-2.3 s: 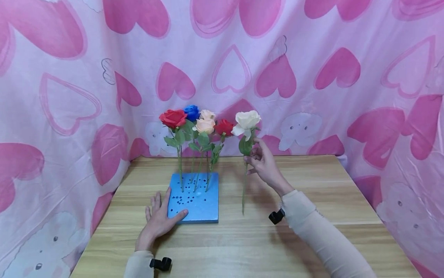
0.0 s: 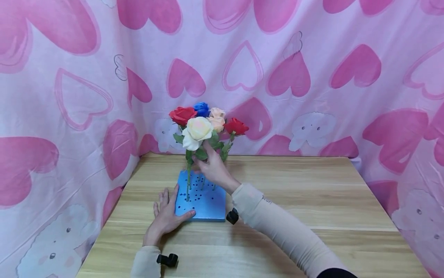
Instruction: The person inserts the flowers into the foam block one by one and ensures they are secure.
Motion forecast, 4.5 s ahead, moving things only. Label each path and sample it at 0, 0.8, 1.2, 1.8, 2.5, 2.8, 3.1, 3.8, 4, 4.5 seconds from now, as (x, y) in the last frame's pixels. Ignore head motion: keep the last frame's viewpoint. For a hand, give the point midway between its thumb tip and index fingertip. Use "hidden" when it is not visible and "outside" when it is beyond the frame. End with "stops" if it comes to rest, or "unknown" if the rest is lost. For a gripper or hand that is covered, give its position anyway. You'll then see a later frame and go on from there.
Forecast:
white rose with green stem: (193, 152) (193, 154) (194, 155) (187, 155) (196, 154) (198, 154) (204, 157) (214, 157) stops
right hand: (193, 146) (191, 153) (191, 154) (192, 154) (199, 159) (200, 162) (202, 166) (206, 174) (208, 174) (227, 169)

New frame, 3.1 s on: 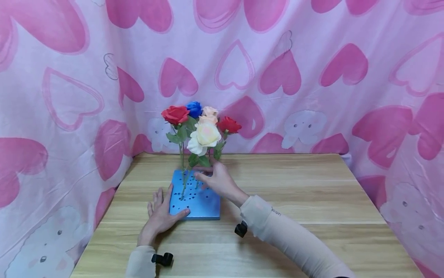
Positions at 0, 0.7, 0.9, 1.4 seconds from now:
white rose with green stem: (198, 156) (208, 155) stops
right hand: (195, 165) (199, 173) (202, 172) (221, 167)

